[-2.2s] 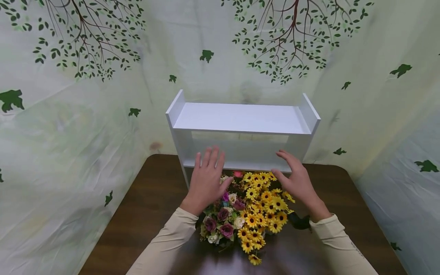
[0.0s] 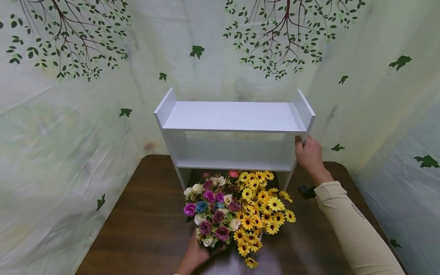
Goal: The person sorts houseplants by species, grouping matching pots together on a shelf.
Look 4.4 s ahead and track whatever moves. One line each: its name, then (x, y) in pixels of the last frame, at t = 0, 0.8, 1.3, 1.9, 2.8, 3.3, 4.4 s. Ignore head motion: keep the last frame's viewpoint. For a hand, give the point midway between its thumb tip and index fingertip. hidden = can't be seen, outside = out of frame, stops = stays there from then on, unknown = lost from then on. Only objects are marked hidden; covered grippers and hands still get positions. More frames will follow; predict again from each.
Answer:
white pot of mauve, cream and teal roses: hidden hidden hidden (190, 162) (253, 86) (272, 86) (285, 88)

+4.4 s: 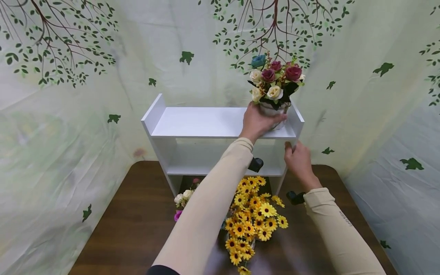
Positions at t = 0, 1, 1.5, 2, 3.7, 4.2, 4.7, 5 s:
white pot of magenta and cream roses: (190, 202) (190, 202) (190, 202) (190, 202) hidden hidden (163, 159) (181, 109)
left hand: (268, 104) (207, 167) (181, 191) (162, 201) unknown

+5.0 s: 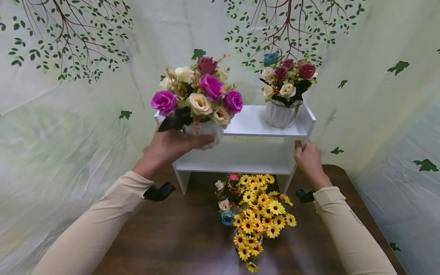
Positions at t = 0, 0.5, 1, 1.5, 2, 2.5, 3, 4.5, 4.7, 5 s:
white pot of magenta and cream roses: (200, 103) (212, 76) (224, 85) (233, 88) (229, 88) stops
left hand: (200, 119) (210, 91) (219, 97) (227, 101) (224, 101) (225, 102) (202, 134) unknown

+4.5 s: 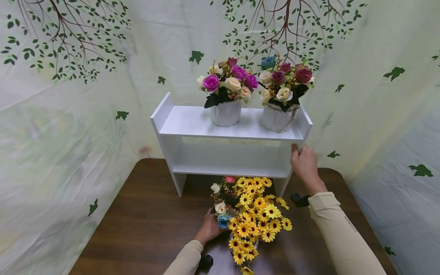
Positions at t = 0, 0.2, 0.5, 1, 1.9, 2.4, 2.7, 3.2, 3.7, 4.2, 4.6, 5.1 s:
white pot of blue, pink and cream roses: (225, 203) (226, 203) (225, 203) (224, 206) (196, 198) (180, 170) (173, 145) (167, 89) (172, 84) (181, 92) stops

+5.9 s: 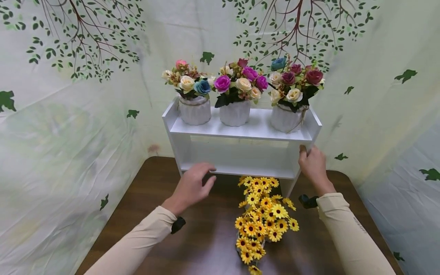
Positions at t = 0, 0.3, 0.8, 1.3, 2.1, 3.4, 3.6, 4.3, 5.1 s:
white pot of golden sunflowers: (250, 245) (250, 245) (250, 245) (250, 243) (223, 207) (252, 165) (254, 161) (269, 155) (280, 156)
left hand: (209, 173) (225, 213) (240, 235) (244, 238) (215, 214) (244, 168) (247, 165) (260, 152) (270, 152)

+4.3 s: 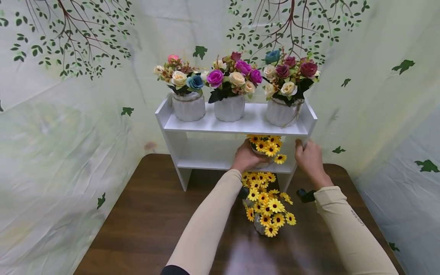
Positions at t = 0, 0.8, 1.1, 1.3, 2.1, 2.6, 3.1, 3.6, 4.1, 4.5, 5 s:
white pot of golden sunflowers: (265, 150) (276, 151) stops
white pot of yellow sunflowers: (257, 186) (257, 186) (257, 186) (257, 186) (257, 186) (255, 187) (255, 187) (254, 187) (238, 189) (220, 184) (229, 154)
left hand: (257, 148) (266, 147) (254, 148) (243, 161) (235, 196) (241, 191) (245, 192) (244, 193) (233, 197) (214, 190) (224, 161)

